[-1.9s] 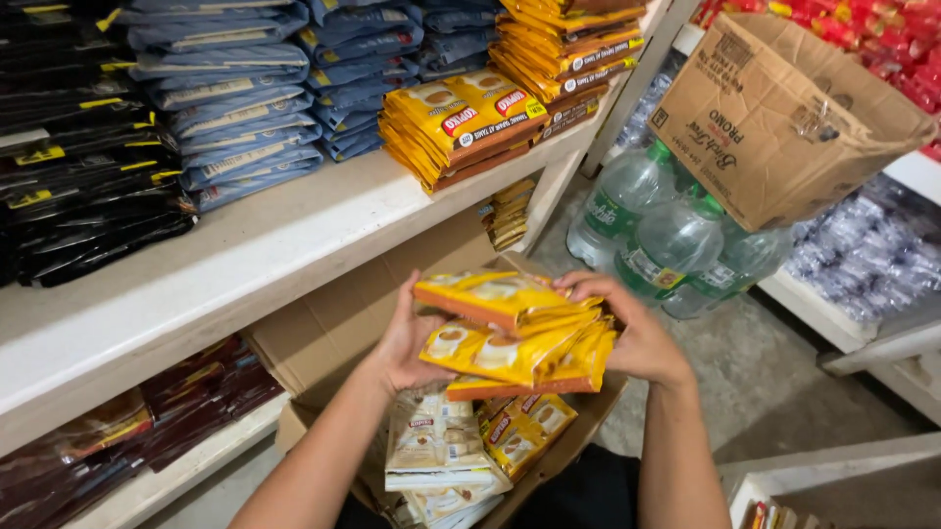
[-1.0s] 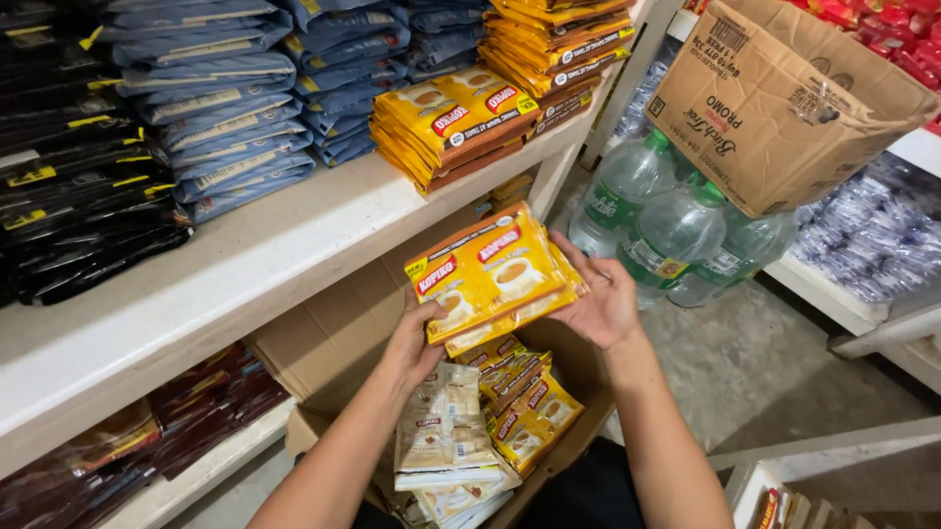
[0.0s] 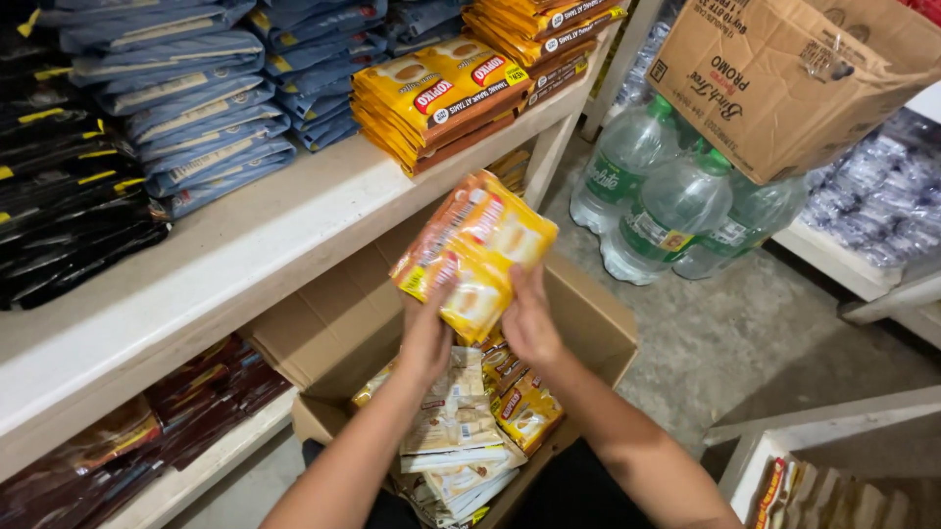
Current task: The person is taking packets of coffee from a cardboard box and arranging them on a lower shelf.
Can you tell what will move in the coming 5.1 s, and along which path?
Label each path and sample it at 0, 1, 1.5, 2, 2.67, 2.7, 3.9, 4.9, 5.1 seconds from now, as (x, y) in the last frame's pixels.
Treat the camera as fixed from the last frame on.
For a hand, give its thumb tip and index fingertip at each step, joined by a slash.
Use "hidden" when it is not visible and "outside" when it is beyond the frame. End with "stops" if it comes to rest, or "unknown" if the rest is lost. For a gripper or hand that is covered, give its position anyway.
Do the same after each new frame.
stack of yellow Kopiko coffee packets: (475, 256) (505, 271) (502, 251) (457, 33) (446, 20) (446, 19) (452, 4) (439, 1) (429, 0)
left hand: (453, 281)/(430, 271) (400, 268)/(422, 246) (498, 285)/(393, 233) (378, 16)/(369, 43) outside/(342, 16) outside/(333, 14) (454, 62)/outside (444, 65)/(422, 3) (439, 69)/(422, 9)
right hand: (520, 258)/(534, 233) (530, 261)/(529, 254) (602, 229)/(620, 211) (569, 15)/(543, 3) outside outside/(539, 2) (506, 63)/outside (507, 57)/outside (502, 45)/outside

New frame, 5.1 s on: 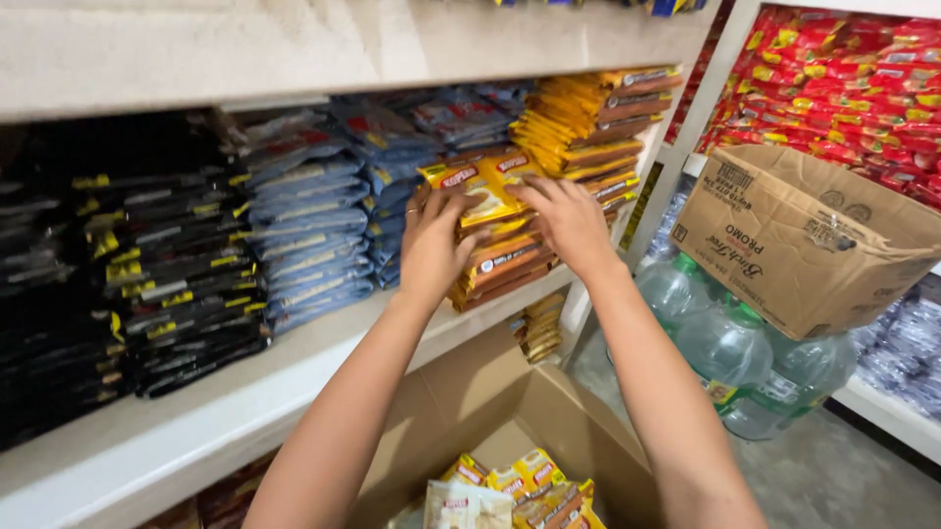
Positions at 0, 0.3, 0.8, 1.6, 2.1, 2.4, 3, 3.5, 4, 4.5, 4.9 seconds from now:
long strip of yellow Kopiko coffee sachets: (535, 488) (535, 488) (535, 488) (522, 488) (512, 484) (517, 479) (539, 399) (563, 412) (513, 423) (540, 420) (627, 367)
left hand: (489, 236)/(479, 199) (497, 253)/(474, 188) (500, 257)/(485, 203) (470, 475)/(471, 454) (463, 466)/(461, 448) (465, 464)/(464, 446) (493, 473)/(492, 432) (480, 443)/(489, 423) (468, 417)/(482, 405) (507, 431)/(497, 390) (526, 341)/(528, 323)
right hand: (536, 218)/(510, 187) (535, 232)/(507, 179) (552, 246)/(530, 191) (547, 503)/(534, 488) (548, 509)/(542, 497) (555, 465)/(561, 454) (559, 387)/(558, 387) (634, 398)/(629, 393) (570, 399)/(556, 388) (580, 373)/(574, 359) (727, 353)/(718, 319)

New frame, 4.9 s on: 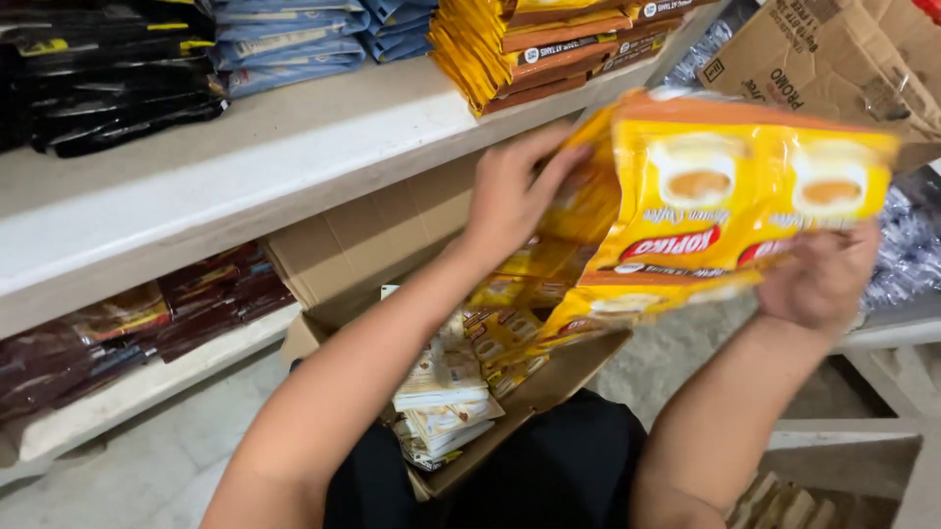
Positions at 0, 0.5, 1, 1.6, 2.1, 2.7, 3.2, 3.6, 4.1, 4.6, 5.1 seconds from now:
long strip of yellow Kopiko coffee sachets: (676, 213) (645, 213) (542, 340) (494, 349) (506, 342) (514, 339) (609, 243) (494, 303) (507, 378) (506, 375) (524, 351)
left hand: (572, 153)/(582, 130) (573, 123)/(601, 86) (546, 225)/(567, 219) (519, 276)/(513, 278) (532, 265)/(527, 290) (526, 263)/(531, 274) (509, 262)/(517, 253) (452, 207)/(466, 181) (520, 294)/(510, 315) (526, 261)/(521, 294) (516, 249)/(516, 276)
right hand: (809, 220)/(817, 177) (809, 161)/(805, 138) (574, 271)/(560, 253) (534, 293)/(534, 298) (538, 279)/(530, 276) (542, 268)/(533, 267) (738, 222)/(727, 218) (710, 364)/(683, 355) (533, 324)/(520, 304) (534, 289)/(520, 285) (536, 266)/(539, 275)

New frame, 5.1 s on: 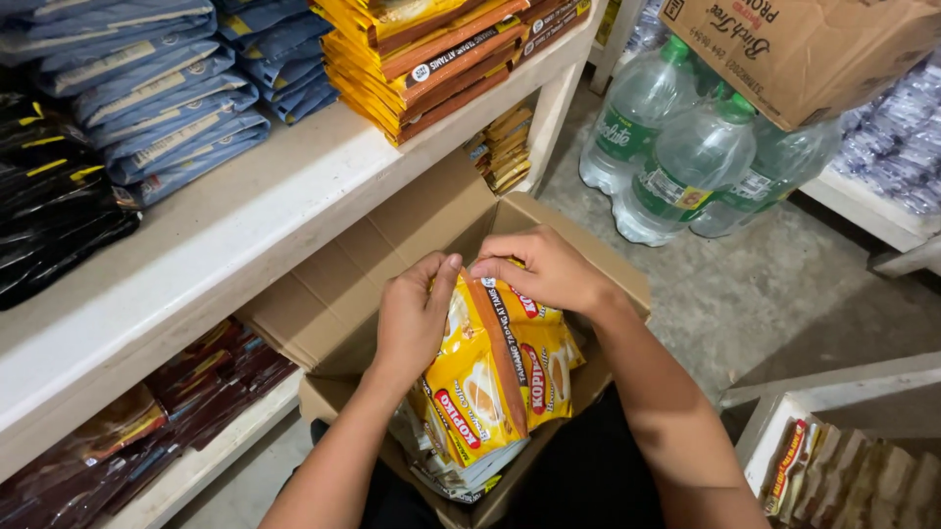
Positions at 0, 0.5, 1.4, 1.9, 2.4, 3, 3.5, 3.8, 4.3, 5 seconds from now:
long strip of yellow Kopiko coffee sachets: (493, 360) (501, 361) (488, 369) (480, 363) (473, 361) (486, 325) (450, 268) (445, 280) (440, 292) (426, 253)
left hand: (453, 261)/(466, 287) (455, 264)/(454, 288) (461, 341)/(477, 328) (458, 340)/(458, 322) (462, 346)/(457, 330) (493, 371)/(486, 254) (436, 271)/(457, 255) (443, 267)/(448, 247) (449, 281)/(446, 291) (435, 262)/(439, 256)
right hand: (480, 271)/(487, 279) (499, 311)/(497, 295) (511, 358)/(510, 338) (520, 328)/(508, 322) (510, 362)/(496, 346) (501, 326)/(503, 324) (457, 299)/(477, 238) (465, 258)/(469, 250) (468, 284)/(460, 280) (505, 216)/(489, 185)

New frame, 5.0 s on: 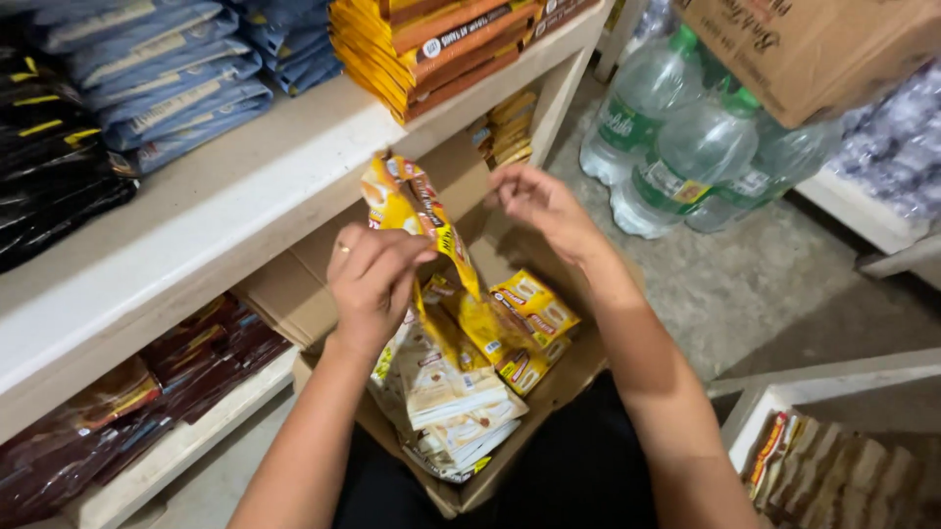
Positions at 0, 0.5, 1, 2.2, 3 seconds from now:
long strip of yellow Kopiko coffee sachets: (426, 242) (457, 142) (506, 319) (445, 372) (442, 376)
left hand: (435, 252)/(440, 246) outside (466, 205)/(480, 215) (433, 282)/(454, 292) (434, 291)/(446, 289)
right hand: (506, 208)/(490, 177) (668, 41)/outside (489, 238)/(446, 159) (435, 292)/(459, 304) (434, 296)/(454, 296)

